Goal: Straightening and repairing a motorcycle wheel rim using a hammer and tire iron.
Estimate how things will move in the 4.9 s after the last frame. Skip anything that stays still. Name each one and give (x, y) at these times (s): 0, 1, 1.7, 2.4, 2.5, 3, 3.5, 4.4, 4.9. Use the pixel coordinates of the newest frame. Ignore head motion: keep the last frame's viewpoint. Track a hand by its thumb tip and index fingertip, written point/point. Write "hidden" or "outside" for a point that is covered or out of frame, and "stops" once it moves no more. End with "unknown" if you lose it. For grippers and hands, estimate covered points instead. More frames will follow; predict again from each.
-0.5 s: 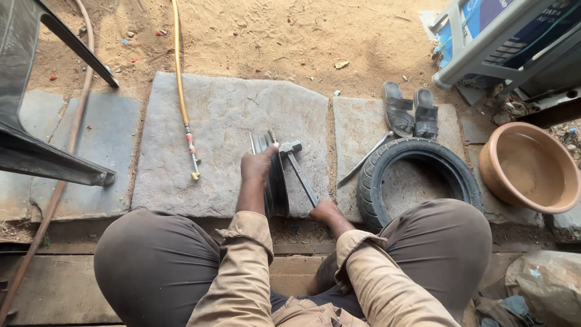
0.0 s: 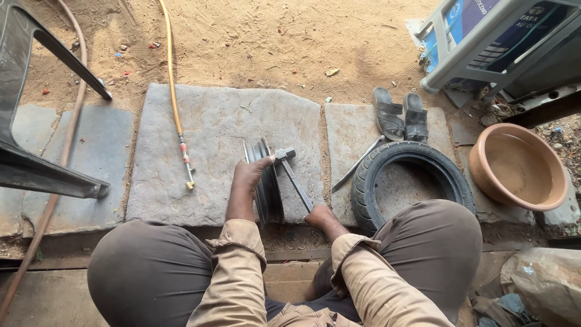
metal wheel rim: (263, 182) (263, 178) (261, 173) (259, 162) (259, 161) (259, 160) (259, 154) stops
long-handled steel hammer: (298, 186) (298, 186) (298, 187) (297, 186) (297, 185) (297, 184) (306, 171) (315, 187) (312, 198)
left hand: (273, 160)/(264, 161) (275, 163)/(264, 167) (272, 193)/(267, 194) (261, 168)/(261, 163) (262, 170)/(259, 165) (260, 167)/(260, 164) (251, 148)/(268, 152) (244, 146)/(269, 149) (249, 139)/(265, 145)
right hand: (303, 218)/(314, 217) (305, 217)/(314, 217) (304, 219)/(314, 218) (304, 219)/(314, 219) (304, 218)/(315, 218) (309, 213)/(313, 217) (303, 186)/(308, 200) (304, 194)/(312, 204) (305, 216)/(312, 215)

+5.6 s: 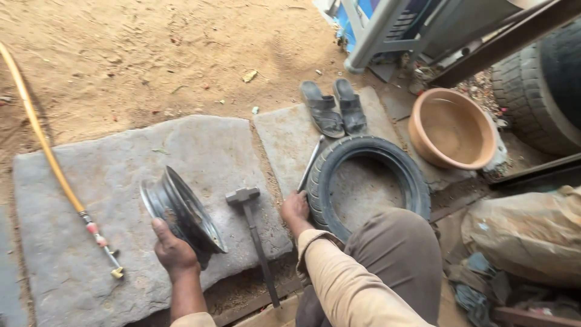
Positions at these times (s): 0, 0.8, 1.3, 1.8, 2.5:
metal wheel rim: (183, 216) (192, 216) (213, 231) (208, 239) (207, 239)
steel tire iron: (307, 174) (259, 147) (247, 215) (212, 209) (217, 229)
left hand: (152, 223)/(177, 212) (168, 216)/(198, 217) (175, 214)/(211, 206) (169, 227)/(215, 219) (166, 224)/(212, 221)
right hand: (289, 199)/(295, 194) (257, 177)/(258, 174) (228, 203)/(223, 200) (196, 210)/(200, 205) (192, 219)/(192, 212)

